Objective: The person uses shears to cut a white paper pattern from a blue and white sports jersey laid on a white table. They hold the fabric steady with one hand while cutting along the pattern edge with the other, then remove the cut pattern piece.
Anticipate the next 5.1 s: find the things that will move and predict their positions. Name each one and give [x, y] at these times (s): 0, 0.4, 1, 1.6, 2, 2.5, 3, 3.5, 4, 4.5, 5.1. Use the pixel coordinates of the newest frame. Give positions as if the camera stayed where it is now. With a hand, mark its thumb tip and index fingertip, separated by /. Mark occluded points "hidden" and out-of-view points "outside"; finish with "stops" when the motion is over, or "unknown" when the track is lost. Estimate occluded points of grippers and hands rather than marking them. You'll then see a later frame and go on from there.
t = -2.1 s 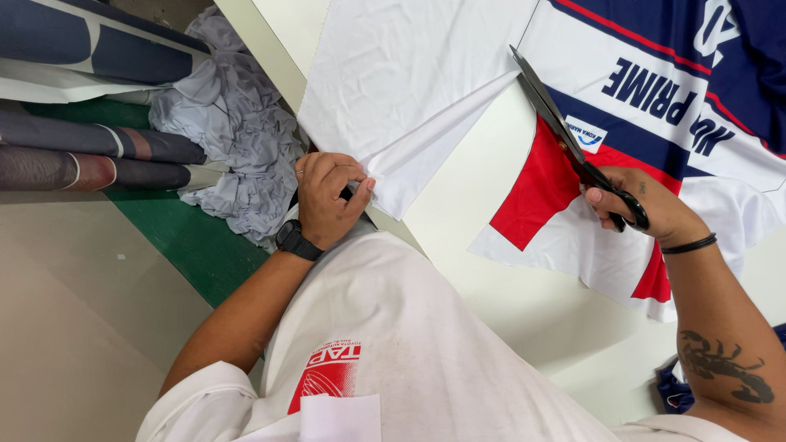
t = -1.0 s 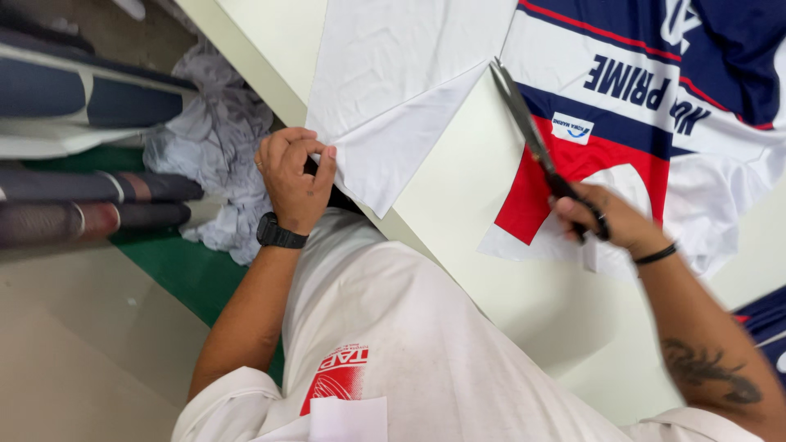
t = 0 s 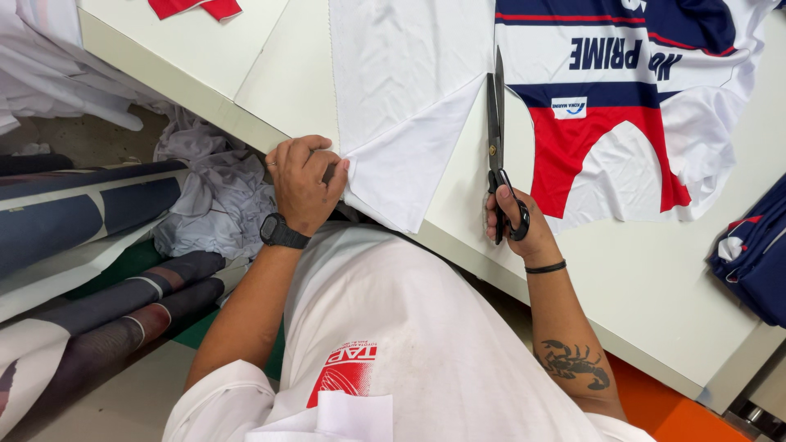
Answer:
black tailor's shears: [496, 157] [494, 150] [489, 146] [556, 157] [569, 194] [572, 188] [577, 215] [524, 219] [437, 255] [430, 265] [429, 258]
navy, red and white jersey panel: [608, 47] [608, 47] [608, 47] outside outside [660, 16] outside [584, 33] [524, 111] stops
white fabric offcut: [405, 98] [403, 88] [394, 84] [381, 37] outside outside outside outside [322, 37] [314, 67] [308, 65]
left hand: [345, 163]/[336, 163] [341, 161]/[333, 162] [334, 154]/[326, 156] [313, 66]/[292, 37] [358, 75]/[345, 36] outside outside outside [390, 174]/[386, 145] [390, 151]/[388, 149] [403, 150]/[398, 143]
right hand: [505, 184]/[490, 207] [504, 179]/[488, 202] [487, 175]/[488, 200] [526, 198]/[559, 191] [544, 231]/[579, 225] [548, 219]/[587, 222] [533, 235]/[576, 240] [490, 253]/[529, 244] [436, 315]/[437, 306] [430, 320]/[431, 315] [428, 311]/[432, 309]

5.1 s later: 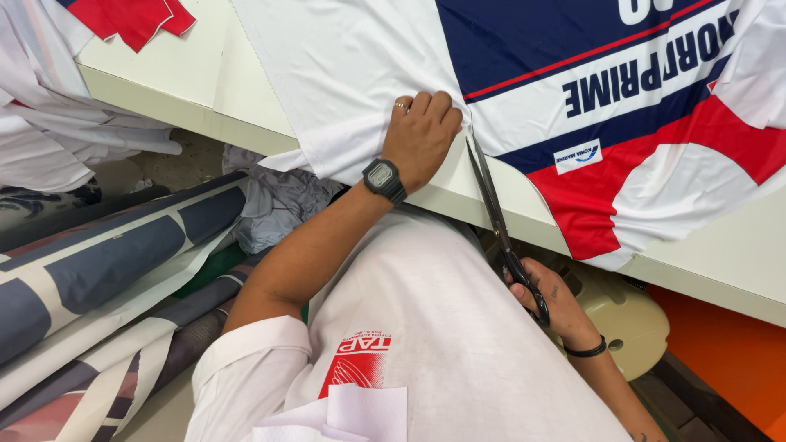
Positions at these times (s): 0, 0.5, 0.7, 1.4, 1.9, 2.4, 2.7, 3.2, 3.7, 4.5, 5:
black tailor's shears: [501, 233] [494, 215] [488, 202] [487, 200] [491, 206] [483, 186] [484, 184] [490, 185] [486, 164] [478, 138] [473, 132]
white fabric offcut: [356, 76] [351, 83] [348, 83] [339, 89] [331, 90] [319, 90] [319, 88] [316, 84] [314, 84] [281, 86] [270, 78]
left hand: [458, 129]/[452, 123] [456, 141]/[450, 138] [456, 141]/[449, 138] [454, 139]/[448, 138] [433, 130]/[428, 130] [425, 134]/[420, 134] [422, 131]/[418, 131] [406, 122]/[399, 122] [402, 128]/[397, 129] [371, 134]/[365, 135] [363, 124]/[357, 125]
right hand: [509, 288]/[512, 284] [495, 262]/[499, 264] [491, 252]/[493, 256] [485, 242]/[494, 253] [493, 244]/[497, 256] [484, 222]/[491, 239] [481, 221]/[492, 241] [495, 220]/[498, 239] [488, 201]/[494, 224] [485, 174]/[487, 199] [471, 169]/[481, 193]

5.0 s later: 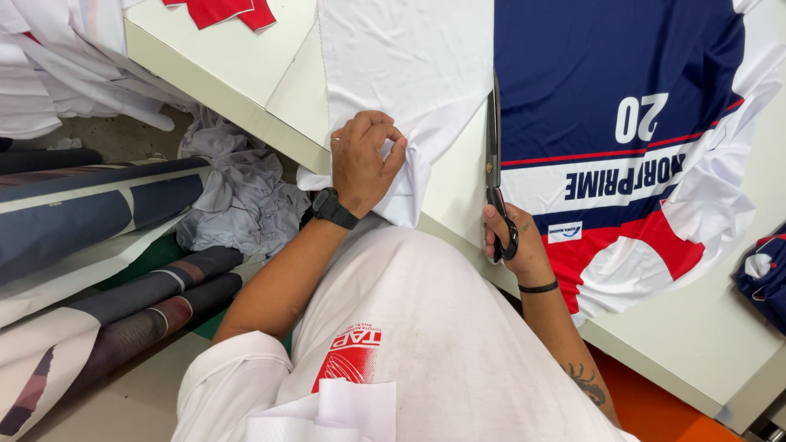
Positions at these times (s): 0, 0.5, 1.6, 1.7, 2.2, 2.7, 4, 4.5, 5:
black tailor's shears: [494, 172] [493, 149] [499, 110] [500, 110] [508, 89] [514, 79] [512, 52] [514, 36] [520, 55]
white fabric offcut: [408, 88] [403, 79] [403, 62] [404, 61] [412, 54] [416, 46] [407, 31] [403, 29] [403, 19]
left hand: [402, 142]/[395, 141] [379, 137]/[374, 137] [365, 135]/[360, 133] [365, 134]/[359, 132] [363, 134]/[357, 135] [355, 130]/[350, 132] [340, 123]/[335, 125] [318, 122]/[312, 126] [306, 110]/[300, 113]
right hand: [487, 205]/[487, 228] [499, 175]/[486, 201] [499, 135]/[497, 165] [500, 135]/[498, 164] [518, 110]/[505, 144] [526, 95]/[511, 132] [514, 66]/[509, 104] [524, 45]/[511, 90] [538, 74]/[518, 112]

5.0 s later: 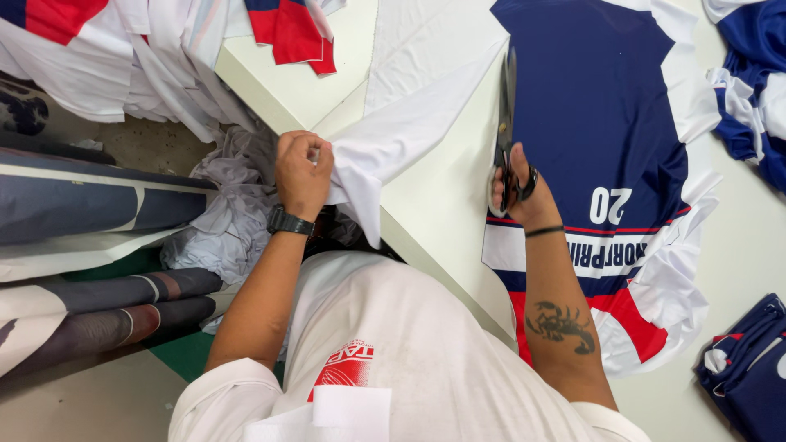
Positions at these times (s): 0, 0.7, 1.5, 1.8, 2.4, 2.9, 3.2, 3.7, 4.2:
black tailor's shears: [505, 133] [549, 85] [555, 45] stops
white fabric offcut: [420, 92] [417, 64] [416, 68] [417, 66] [416, 64] stops
left hand: [328, 147]/[323, 149] [331, 163]/[327, 162] [343, 181]/[339, 179] [344, 182]/[339, 178] [340, 182]/[334, 181] [338, 182]/[332, 181] [338, 186]/[333, 184] stops
right hand: [519, 148]/[501, 177] [568, 94]/[562, 126] [580, 57]/[582, 81] [580, 63]/[584, 86] [585, 53]/[581, 86] [576, 54]/[579, 81] [574, 54]/[575, 85] [562, 63]/[575, 88] [562, 66]/[580, 86]

